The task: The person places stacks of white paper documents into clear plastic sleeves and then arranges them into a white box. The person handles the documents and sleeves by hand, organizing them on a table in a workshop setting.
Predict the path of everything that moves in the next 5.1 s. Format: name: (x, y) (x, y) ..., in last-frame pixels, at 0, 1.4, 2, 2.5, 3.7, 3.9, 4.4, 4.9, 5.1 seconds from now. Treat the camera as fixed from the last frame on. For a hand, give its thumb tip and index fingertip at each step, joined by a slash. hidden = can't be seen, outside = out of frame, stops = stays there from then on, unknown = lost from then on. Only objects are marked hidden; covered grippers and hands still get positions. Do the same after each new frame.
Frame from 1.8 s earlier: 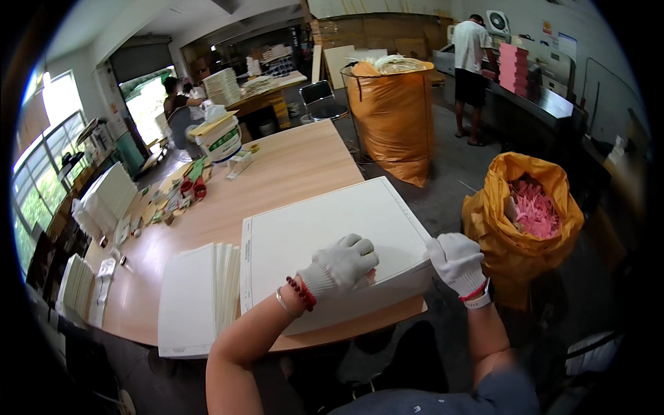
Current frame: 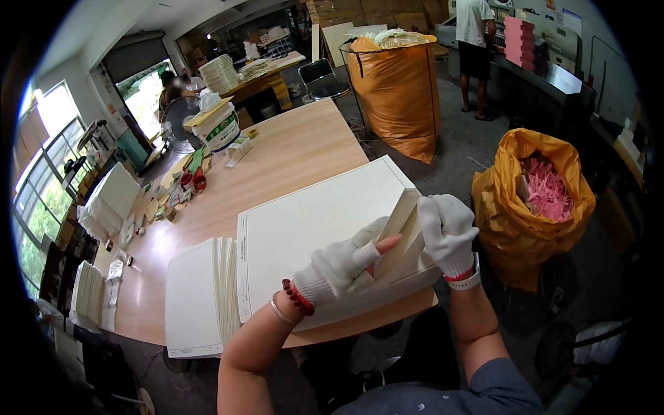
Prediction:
left hand: (371, 272)/(390, 244) (371, 260)/(388, 243) (376, 259)/(390, 235) (383, 271)/(395, 241) (386, 278)/(397, 246) (377, 270)/(399, 245) (384, 266)/(390, 242) (376, 260)/(396, 237) (377, 265)/(398, 242)
right hand: (425, 212)/(423, 199) (426, 217)/(423, 209) (422, 219)/(418, 206) (427, 219)/(425, 201) (426, 216)/(421, 204) (426, 216)/(422, 206) (426, 220)/(424, 210) stops

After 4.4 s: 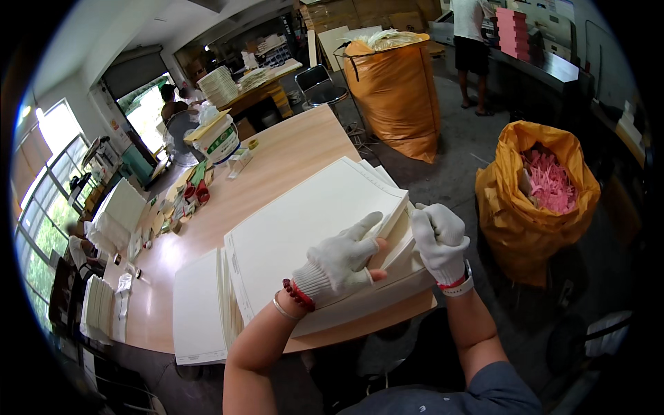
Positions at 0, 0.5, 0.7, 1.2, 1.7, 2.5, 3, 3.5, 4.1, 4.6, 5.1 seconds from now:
batch of white printed sheets: (313, 234) (313, 236) (316, 235) (316, 236) (316, 236) (316, 236) (317, 232) (313, 231) (314, 215) (253, 303) (193, 303)
left hand: (376, 271)/(381, 247) (368, 266)/(387, 242) (370, 270)/(390, 246) (370, 270)/(390, 245) (377, 280)/(392, 246) (375, 282)/(394, 246) (382, 265)/(386, 213) (389, 279)/(386, 222) (248, 280)/(248, 263) (230, 374)/(219, 351) (199, 345)/(196, 339)
right hand: (415, 224)/(412, 214) (412, 227)/(409, 219) (415, 223)/(412, 218) (413, 222)/(413, 224) (413, 221)/(413, 224) (417, 224)/(418, 227) (430, 175)/(424, 212) (398, 176)/(388, 195) (419, 194)/(405, 184) (410, 184)/(408, 195) (413, 184)/(409, 194)

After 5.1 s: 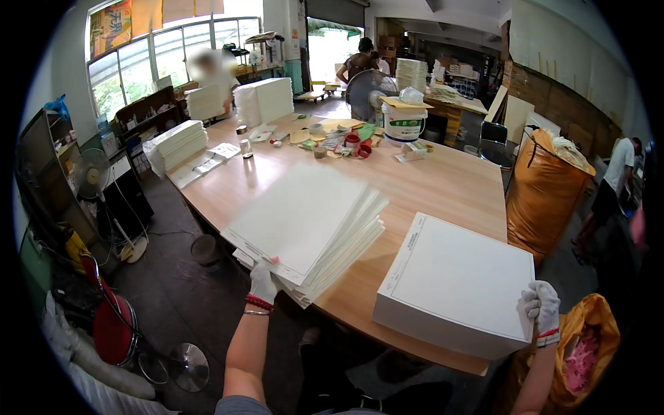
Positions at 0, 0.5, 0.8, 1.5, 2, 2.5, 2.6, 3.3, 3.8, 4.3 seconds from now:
batch of white printed sheets: (298, 222) (304, 232) (316, 230) stops
left hand: (275, 258)/(273, 250) (266, 270)/(254, 261) (405, 311)/(422, 293) (481, 323)/(481, 318) (483, 327)/(483, 310) (486, 325)/(501, 309) (485, 328)/(499, 309) (485, 330)/(503, 311) (483, 320)/(505, 313) (483, 319)/(509, 308)
right hand: (543, 281)/(534, 286) (546, 285)/(537, 287) (536, 332)/(539, 324) (530, 295)/(537, 296) (539, 299)/(544, 290) (541, 296)/(545, 289) (542, 296)/(545, 289) (544, 296)/(543, 292) (542, 298)/(543, 292) (539, 301)/(541, 295)

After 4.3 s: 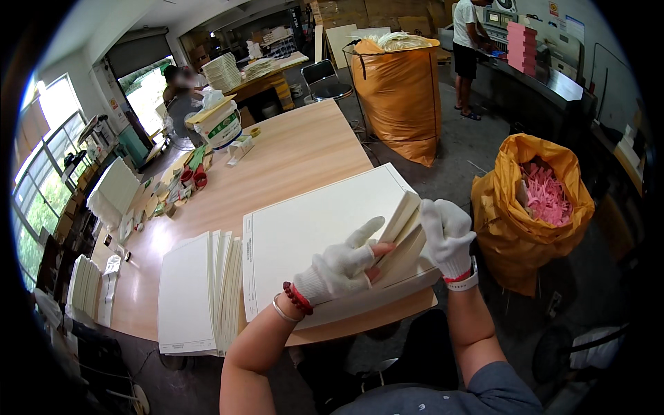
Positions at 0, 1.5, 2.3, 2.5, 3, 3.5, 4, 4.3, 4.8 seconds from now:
left hand: (370, 273)/(389, 248) (381, 277)/(391, 247) (377, 274)/(395, 248) (373, 272)/(396, 252) (383, 280)/(391, 254) (375, 265)/(395, 246) (386, 273)/(387, 247) (378, 265)/(397, 241) (376, 273)/(394, 248)
right hand: (423, 216)/(418, 209) (423, 217)/(419, 213) (421, 218)/(418, 217) (422, 216)/(419, 215) (425, 213)/(423, 218) (423, 218)/(429, 231) (426, 219)/(426, 225) (423, 220)/(427, 232) (425, 220)/(427, 231)

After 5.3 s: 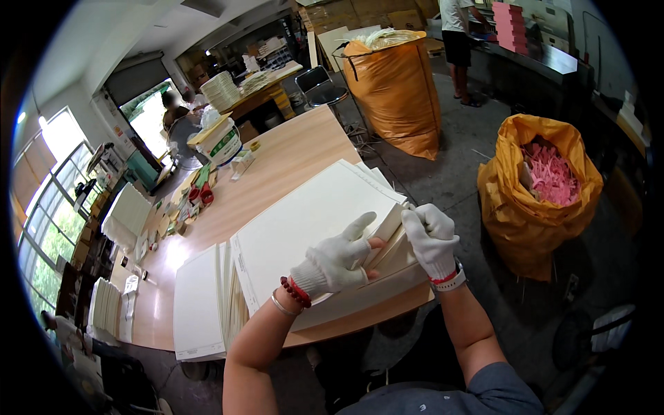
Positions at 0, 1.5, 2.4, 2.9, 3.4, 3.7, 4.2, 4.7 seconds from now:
batch of white printed sheets: (316, 237) (318, 237) (285, 286) (179, 289) (195, 306) stops
left hand: (368, 271)/(382, 244) (373, 279)/(369, 219) (253, 341)/(253, 322) (191, 347)/(188, 338) (202, 345)/(197, 340) (213, 353)/(190, 345) (359, 278)/(357, 272) (361, 274)/(354, 271)
right hand: (406, 214)/(413, 227) (395, 182)/(385, 200) (402, 188)/(397, 202) (408, 188)/(404, 197) (404, 189)/(400, 198) (432, 197)/(423, 196) (430, 250)/(434, 248) (391, 216)/(389, 209)

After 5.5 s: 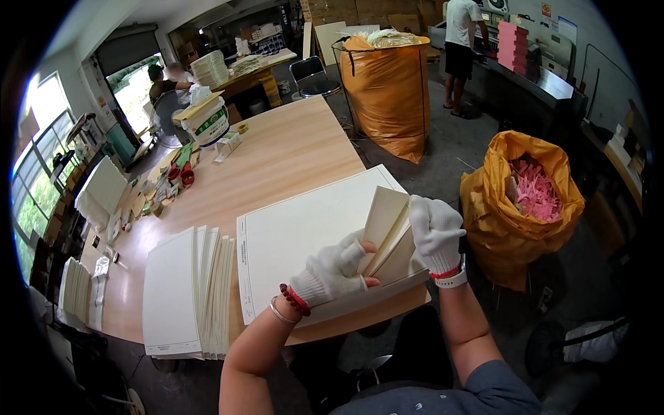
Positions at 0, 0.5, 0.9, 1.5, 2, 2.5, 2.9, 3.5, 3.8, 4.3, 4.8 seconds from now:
left hand: (375, 282)/(375, 249) (375, 280)/(381, 251) (369, 272)/(382, 250) (373, 276)/(384, 252) (380, 277)/(373, 254) (366, 272)/(384, 252) (376, 275)/(386, 248) (376, 278)/(389, 248) (368, 273)/(389, 253) (376, 280)/(383, 255) (368, 267)/(390, 251)
right hand: (413, 214)/(413, 199) (413, 216)/(413, 201) (413, 217)/(412, 203) (415, 217)/(415, 209) (419, 220)/(416, 208) (417, 219)/(414, 209) (418, 217)/(414, 213) (416, 218)/(413, 210) (418, 217)/(414, 213) (419, 217)/(416, 213) (418, 221)/(417, 223)

